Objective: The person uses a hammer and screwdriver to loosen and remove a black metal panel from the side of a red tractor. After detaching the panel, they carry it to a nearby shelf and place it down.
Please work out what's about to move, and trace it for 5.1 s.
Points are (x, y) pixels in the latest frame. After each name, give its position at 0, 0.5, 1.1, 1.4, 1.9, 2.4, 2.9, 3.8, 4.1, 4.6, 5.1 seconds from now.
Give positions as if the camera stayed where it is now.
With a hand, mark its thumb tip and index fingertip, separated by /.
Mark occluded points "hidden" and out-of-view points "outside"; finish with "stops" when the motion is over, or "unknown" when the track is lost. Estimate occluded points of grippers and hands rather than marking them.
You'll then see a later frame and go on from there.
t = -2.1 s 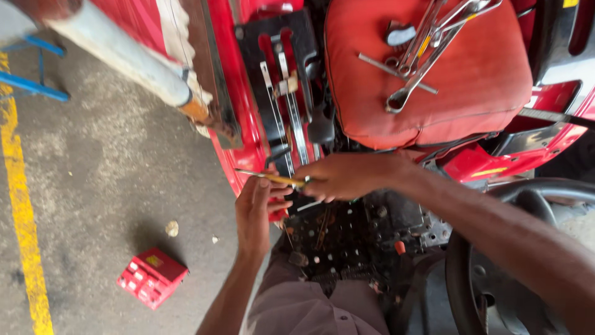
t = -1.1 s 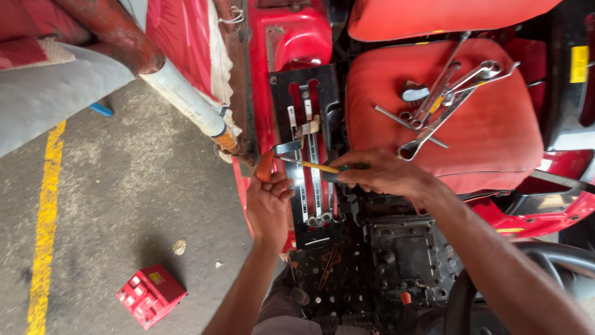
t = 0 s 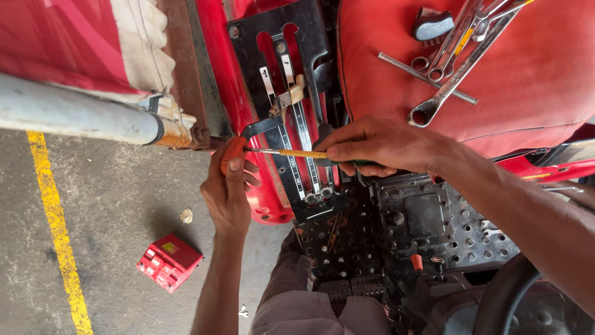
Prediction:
green-handled screwdriver with yellow shaft: (320, 155) (319, 140) (314, 150) (310, 146) (307, 148) (321, 154) (316, 145) (320, 142) (321, 134) (324, 116) (326, 146)
left hand: (235, 158)/(235, 140) (239, 158)/(237, 138) (256, 160)/(241, 134) (252, 158)/(240, 133) (274, 154)/(289, 148) (280, 150)/(297, 141) (288, 150)/(300, 138) (289, 134)/(299, 123) (285, 131)/(289, 116) (286, 119)/(289, 98) (289, 137)/(291, 126)
right hand: (331, 153)/(317, 159) (325, 131)/(325, 148) (326, 158)/(318, 147) (323, 162)/(310, 139) (328, 164)/(319, 144) (346, 166)/(347, 147) (350, 147)/(351, 140) (355, 138)/(357, 141) (368, 108)/(361, 126) (367, 74)/(367, 95) (396, 133)/(384, 130)

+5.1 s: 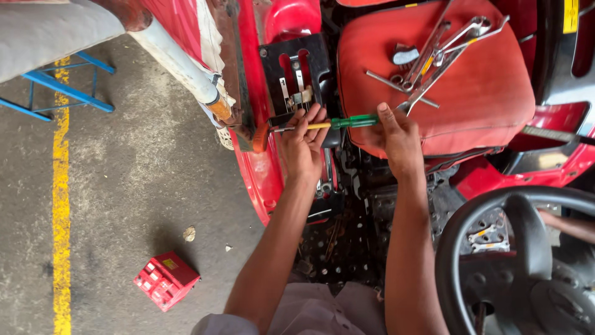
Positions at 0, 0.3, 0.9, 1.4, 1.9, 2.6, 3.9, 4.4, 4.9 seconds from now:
left hand: (302, 117)/(303, 110) (302, 117)/(304, 113) (305, 117)/(304, 107) (300, 119)/(297, 105) (296, 126)/(296, 118) (292, 123)/(294, 120) (277, 130)/(275, 122) (265, 133)/(266, 124) (265, 136)/(268, 131)
right hand: (382, 110)/(373, 112) (371, 119)/(366, 116) (374, 115)/(369, 117) (373, 112)/(366, 120) (375, 108)/(367, 118) (363, 116)/(360, 114) (357, 114)/(354, 123) (359, 118)/(355, 120) (360, 123)/(358, 127)

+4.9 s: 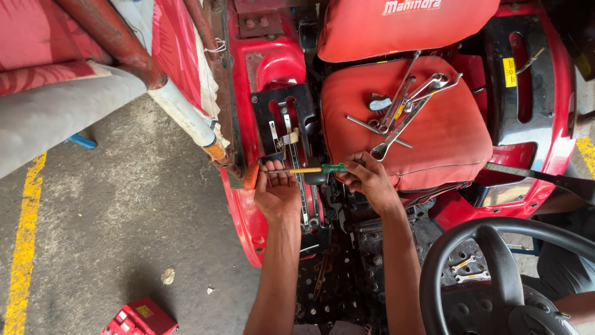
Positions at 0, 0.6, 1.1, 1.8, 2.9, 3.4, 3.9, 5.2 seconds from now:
green-handled screwdriver with yellow shaft: (320, 169) (371, 185) (289, 170) (291, 167) (291, 167) (290, 164) (293, 160) (406, 88)
left hand: (260, 172)/(264, 168) (272, 197)/(271, 201) (271, 159)/(271, 169) (277, 173)/(274, 182) (274, 181)/(273, 189) (277, 187)/(273, 195) (242, 244)/(241, 253) (309, 122)/(312, 124)
right hand: (350, 161)/(348, 165) (398, 138)/(387, 143) (279, 163)/(285, 148) (275, 161)/(278, 158) (277, 165)/(280, 165) (276, 164)/(279, 163) (277, 160)/(278, 158) (393, 82)/(401, 84)

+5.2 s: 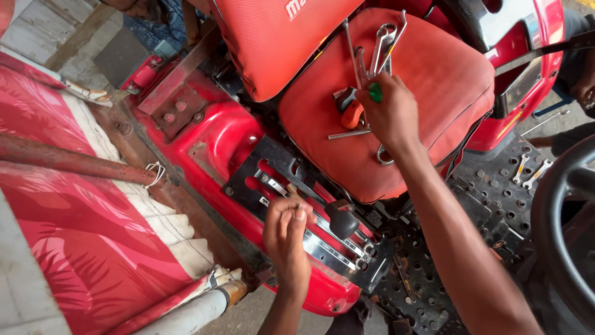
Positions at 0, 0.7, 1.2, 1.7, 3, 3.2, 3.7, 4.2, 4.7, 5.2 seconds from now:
green-handled screwdriver with yellow shaft: (375, 93) (345, 280) (326, 267) (319, 269) (321, 274) (320, 273) (321, 272) (315, 272) (309, 271) (313, 274)
left hand: (300, 212)/(304, 210) (319, 276)/(326, 270) (300, 295)/(304, 287) (295, 287)/(287, 272) (292, 292)/(289, 274) (293, 291)/(289, 274) (294, 289)/(290, 272) (290, 288)/(286, 272) stops
right hand: (357, 96)/(367, 91) (330, 281)/(320, 269) (311, 274)/(305, 267) (300, 273)/(295, 269) (299, 276)/(295, 272) (298, 274)/(295, 272) (300, 273)/(297, 269) (290, 269)/(290, 273) (287, 269)/(295, 279) (290, 273)/(292, 273)

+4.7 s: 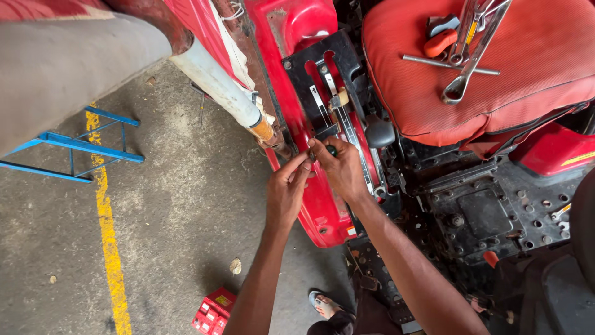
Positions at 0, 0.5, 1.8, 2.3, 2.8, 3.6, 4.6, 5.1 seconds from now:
green-handled screwdriver with yellow shaft: (332, 154) (335, 157) (346, 170) (345, 175) (339, 163) (336, 159) (406, 206) hidden
left hand: (310, 162)/(309, 150) (307, 161)/(308, 149) (307, 156)/(312, 157) (305, 158)/(311, 158) (305, 159)/(312, 158) (305, 159)/(313, 159) (306, 155)/(311, 155) (338, 187)/(337, 180)
right hand: (313, 142)/(315, 158) (316, 145)/(315, 152) (314, 149)/(315, 157) (314, 150)/(317, 163) (317, 149)/(321, 164) (313, 148)/(319, 160) (421, 171)/(416, 171) (409, 205)/(420, 207)

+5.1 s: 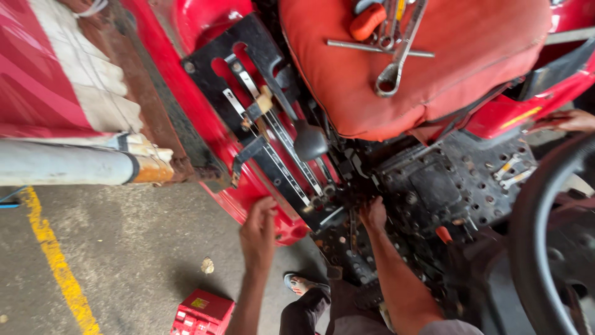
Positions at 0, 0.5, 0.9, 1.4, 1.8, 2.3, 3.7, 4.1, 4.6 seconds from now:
black slotted metal panel: (270, 126) (270, 130) (277, 146) (271, 144) (275, 152) (275, 152) (275, 149) (272, 150) (278, 160)
left hand: (270, 207)/(271, 198) (283, 206)/(275, 191) (276, 198)/(278, 198) (264, 193)/(272, 190) (256, 191)/(266, 187) (244, 196)/(251, 185) (257, 42)/(222, 53) (253, 43)/(229, 57) (242, 78)/(244, 105)
right hand: (362, 195)/(374, 195) (353, 171)/(350, 169) (312, 176)/(320, 185) (309, 184)/(324, 192) (311, 184)/(321, 194) (295, 168)/(299, 168) (308, 154)/(314, 172) (305, 162)/(314, 182) (317, 177)/(334, 193)

